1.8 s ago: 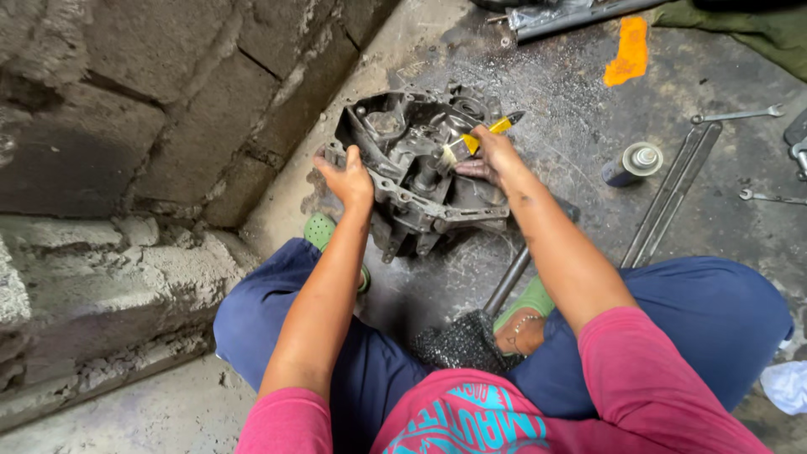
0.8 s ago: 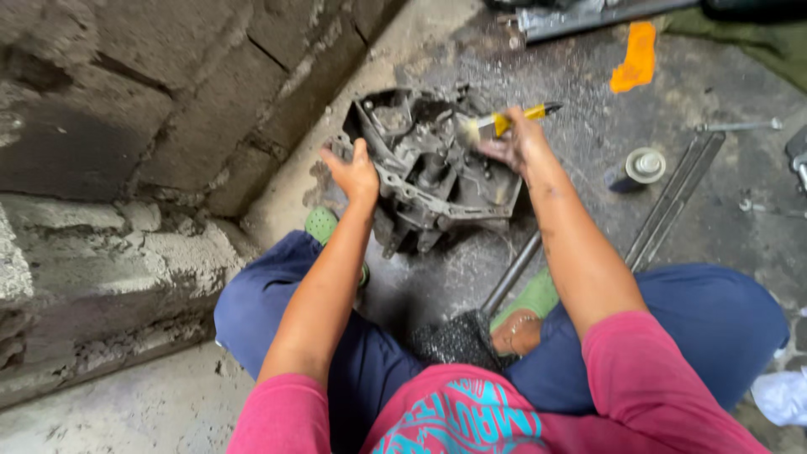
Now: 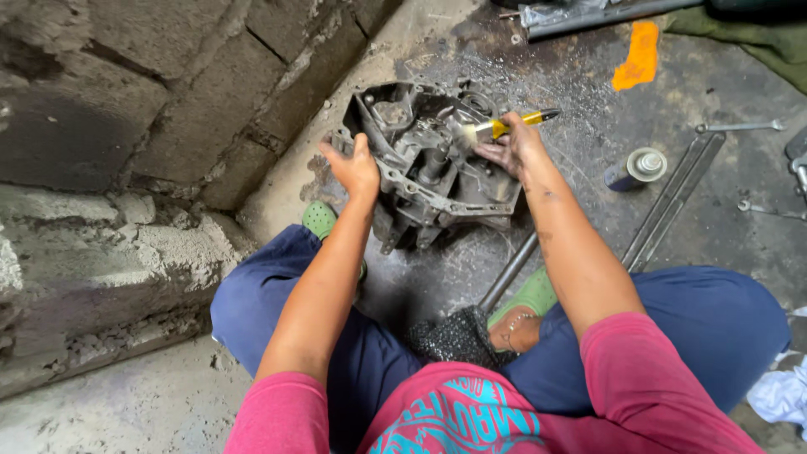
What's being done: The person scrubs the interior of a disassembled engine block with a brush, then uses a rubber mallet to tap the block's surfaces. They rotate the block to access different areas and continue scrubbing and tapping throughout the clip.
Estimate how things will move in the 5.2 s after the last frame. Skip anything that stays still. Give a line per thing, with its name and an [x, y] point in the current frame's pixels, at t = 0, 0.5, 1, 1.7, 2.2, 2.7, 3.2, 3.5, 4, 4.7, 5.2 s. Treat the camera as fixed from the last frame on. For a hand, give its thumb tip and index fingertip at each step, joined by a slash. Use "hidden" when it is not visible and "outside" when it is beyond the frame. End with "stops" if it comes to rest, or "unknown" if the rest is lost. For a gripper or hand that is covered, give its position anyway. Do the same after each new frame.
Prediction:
grey metal engine block casing: [429, 163] [428, 162] [428, 162] [439, 158] [441, 166] [441, 170] [442, 165] stops
yellow-handled paintbrush: [501, 127] [497, 130] [485, 134] [457, 127] [454, 137] [443, 145] [440, 118] [440, 103] [437, 102] [426, 89] [422, 111]
left hand: [358, 122]/[315, 127] [359, 121]/[314, 131] [359, 123]/[321, 126] [384, 120]/[335, 133] [394, 119]/[343, 132] [394, 120]/[346, 128] [393, 119]/[343, 131] [395, 119]/[344, 128] [400, 125]/[353, 133] [399, 122]/[351, 131] [397, 121]/[354, 125]
right hand: [491, 110]/[476, 122] [492, 107]/[487, 114] [487, 110]/[476, 119] [466, 143]/[454, 124] [457, 149]/[450, 127] [455, 156]/[441, 132] [452, 123]/[444, 112] [428, 124]/[438, 106] [421, 126]/[430, 107] [402, 109]/[418, 93] [394, 123]/[403, 101]

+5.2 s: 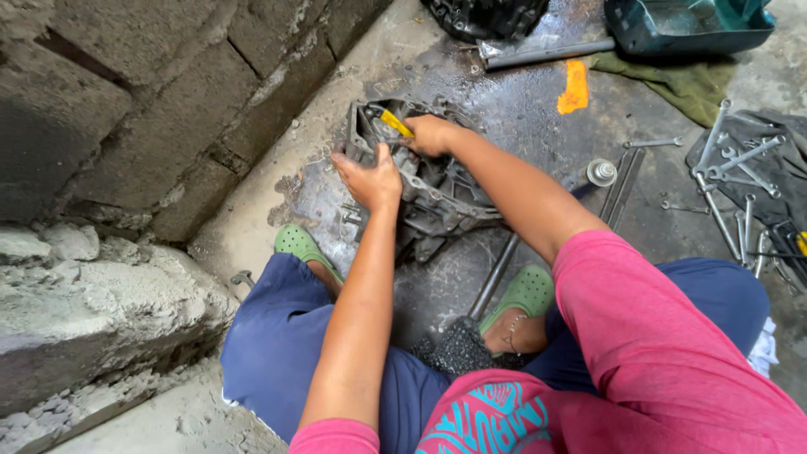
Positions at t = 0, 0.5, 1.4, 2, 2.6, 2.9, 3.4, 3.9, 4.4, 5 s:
yellow-handled paintbrush: [406, 131] [408, 129] [407, 113] [410, 127] [420, 105] [449, 119] [431, 118] [437, 154] [438, 171] [448, 159]
left hand: [381, 140]/[335, 145] [383, 142]/[340, 145] [382, 141]/[340, 144] [378, 137]/[329, 142] [373, 136]/[324, 142] [372, 134]/[325, 137] [372, 128]/[314, 141] stops
right hand: [380, 142]/[385, 122] [391, 143]/[398, 128] [392, 139]/[400, 129] [383, 135]/[390, 130] [408, 115]/[413, 104] [437, 111]/[435, 108] [436, 141]/[425, 121] [444, 162]/[434, 150] [450, 175]/[429, 158] [444, 165]/[433, 151]

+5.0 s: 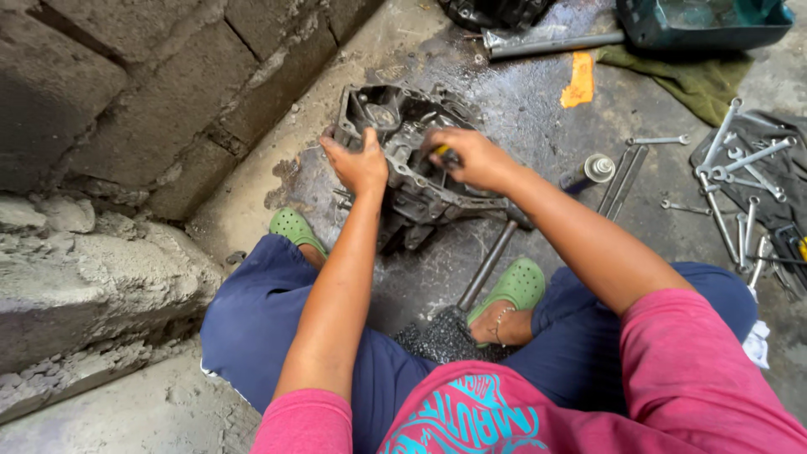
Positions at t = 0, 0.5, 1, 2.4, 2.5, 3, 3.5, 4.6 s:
yellow-handled paintbrush: [444, 153] [445, 166] [481, 142] [610, 211] [598, 211] stops
black rubber mallet: [502, 241] [502, 241] [502, 241] [502, 241] [502, 241] [512, 243] [607, 127] [565, 115]
left hand: [368, 120]/[316, 126] [366, 126]/[322, 130] [357, 126]/[315, 128] [336, 147]/[298, 147] [336, 145]/[294, 146] [345, 131]/[304, 134] [353, 110]/[305, 119] [361, 126]/[334, 126]
right hand: [442, 159]/[431, 145] [453, 173]/[432, 152] [475, 120]/[463, 119] [582, 219]/[622, 200] [533, 223]/[555, 219] [489, 232]/[499, 239] [602, 139]/[603, 116] [558, 141]/[587, 104]

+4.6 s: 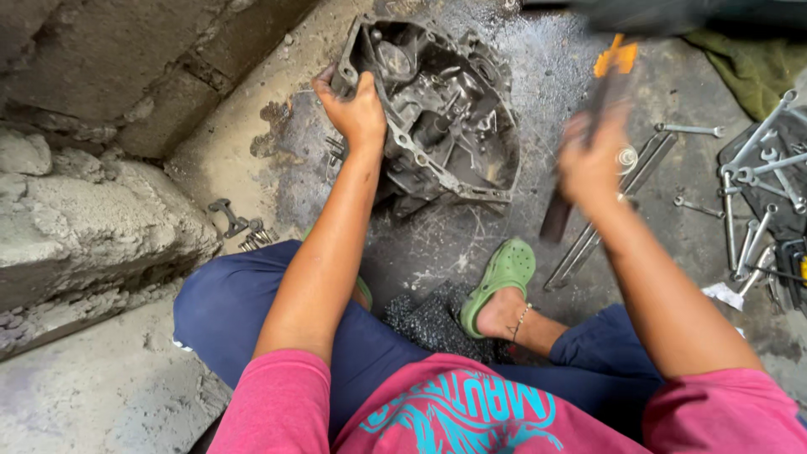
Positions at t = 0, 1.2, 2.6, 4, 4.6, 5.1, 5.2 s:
grey metal engine block casing: [426, 116] [445, 123] [476, 137] [478, 157] [496, 141] [475, 104] [478, 96]
black rubber mallet: [605, 88] [557, 137] [752, 221] [617, 283] stops
left hand: [362, 64]/[330, 60] [402, 86]/[367, 74] [467, 92]/[399, 63] [481, 193]/[464, 151] [501, 186]/[499, 144] [482, 153]/[485, 110] [487, 159]/[490, 115]
right hand: [588, 115]/[635, 75] [549, 128]/[572, 110] [720, 234]/[767, 188] [501, 249]/[495, 245] [505, 221]/[517, 209] [477, 193]/[482, 183] [486, 190]/[490, 185]

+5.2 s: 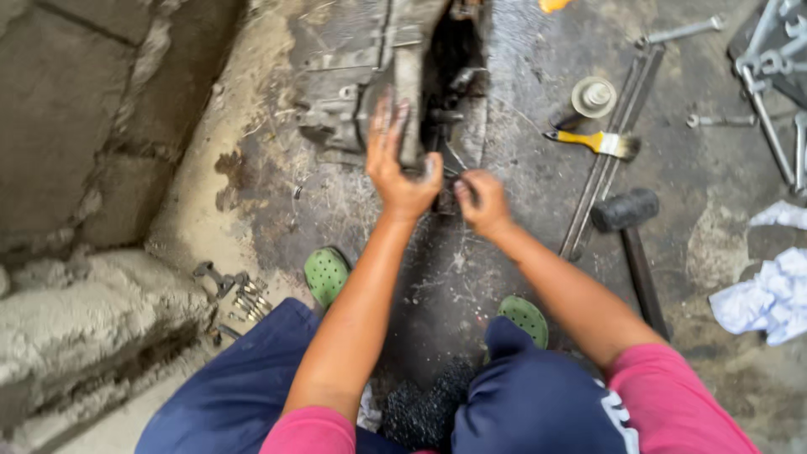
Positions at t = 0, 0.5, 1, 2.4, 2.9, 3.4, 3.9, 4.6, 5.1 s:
grey metal engine block casing: [401, 86] [371, 89] [392, 91] [446, 98] [451, 95] [451, 93] [454, 71] [479, 69] [481, 78]
blue spray can with silver top: [586, 102] [586, 102] [586, 102] [586, 102] [586, 102] [586, 102] [586, 102] [586, 102] [674, 123]
left hand: [427, 151]/[406, 103] [459, 129]/[432, 77] [283, 131]/[309, 143] [330, 47]/[378, 65] [311, 84]/[357, 70] [310, 80]/[333, 81] [564, 131]/[531, 14] [513, 127]/[506, 44] [494, 148]/[495, 69]
right hand: [453, 181]/[457, 173] [387, 26]/[403, 7] [400, 58]/[425, 48] [507, 89]/[523, 83] [520, 90]/[535, 83] [527, 77]/[539, 72] [528, 3]/outside [578, 136]/[640, 118] unknown

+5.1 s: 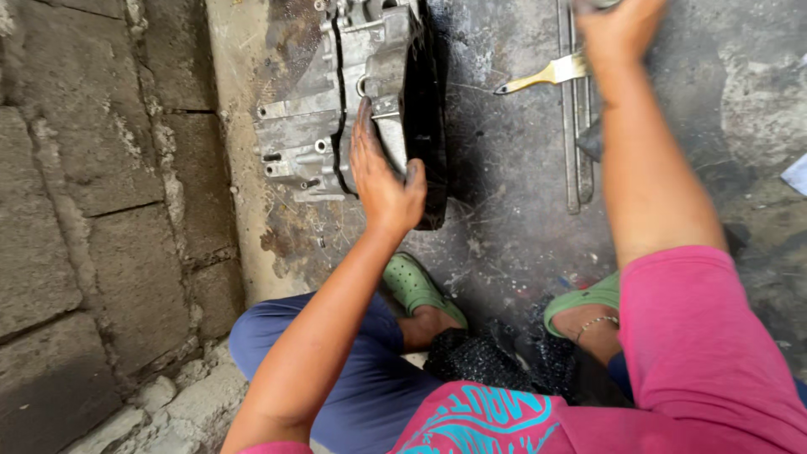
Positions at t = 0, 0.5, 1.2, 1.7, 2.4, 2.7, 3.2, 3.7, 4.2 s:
grey metal engine block casing: [359, 116] [362, 110] [345, 112] [368, 112] [374, 111] [376, 115] [376, 112] [380, 118] [380, 127]
black rubber mallet: [600, 146] [600, 146] [640, 154] [600, 150] [474, 186] [759, 227] [749, 163] [592, 125] [538, 122]
blue spray can with silver top: [583, 33] [713, 11] [713, 11] hidden hidden hidden hidden hidden hidden
left hand: [412, 160]/[364, 103] [413, 144]/[365, 90] [430, 113]/[371, 64] [403, 109]/[366, 77] [387, 117]/[351, 84] [389, 121]/[355, 88] [391, 125]/[358, 91] [393, 128]/[359, 96] [394, 133]/[362, 100]

